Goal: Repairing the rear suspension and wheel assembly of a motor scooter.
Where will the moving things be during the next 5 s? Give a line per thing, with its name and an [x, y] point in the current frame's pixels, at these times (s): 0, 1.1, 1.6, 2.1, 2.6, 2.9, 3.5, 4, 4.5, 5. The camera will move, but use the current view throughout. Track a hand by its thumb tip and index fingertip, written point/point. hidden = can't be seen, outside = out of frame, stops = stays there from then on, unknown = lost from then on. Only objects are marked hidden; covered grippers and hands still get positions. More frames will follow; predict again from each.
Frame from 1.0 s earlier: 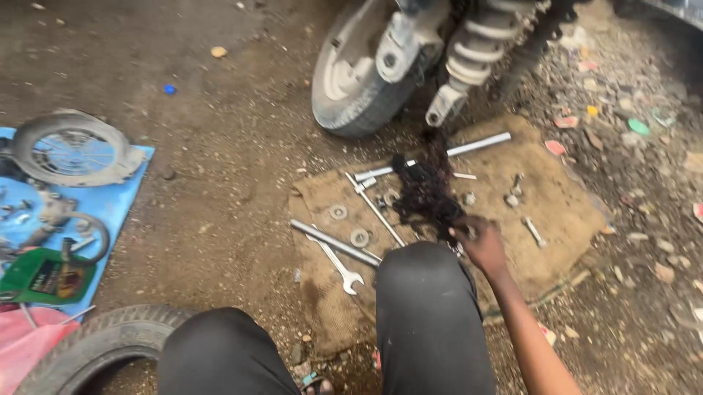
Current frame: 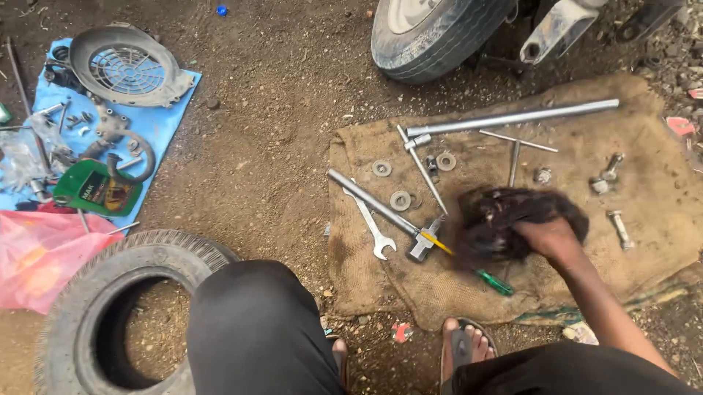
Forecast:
dark tangled cotton-waste rag: [511, 223] [395, 257] [362, 270] [436, 254] [430, 244] [414, 241] [392, 247] [387, 252] [327, 246] [332, 265]
right hand: [542, 206]/[548, 191] [454, 249]/[438, 235] [447, 300]/[427, 277] [496, 228]/[488, 232] [400, 238]/[404, 215] [423, 215]/[411, 212] [400, 228]/[394, 211] [402, 246]/[392, 221] [336, 279]/[339, 273] [370, 278]/[367, 246]

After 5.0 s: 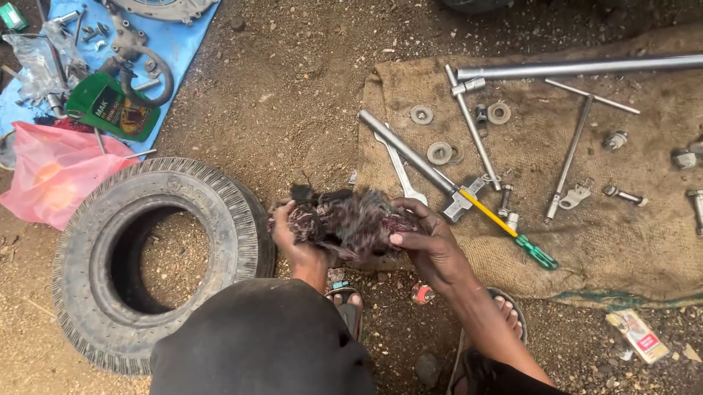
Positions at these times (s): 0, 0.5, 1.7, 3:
dark tangled cotton-waste rag: [349, 225] [380, 211] [400, 263] [235, 219]
left hand: [289, 207]/[294, 201] [329, 219]/[328, 194] [399, 257]/[397, 246] [219, 263]/[209, 248]
right hand: [389, 244]/[389, 207] [428, 223]/[437, 184] [424, 232]/[413, 220] [541, 224]/[538, 215]

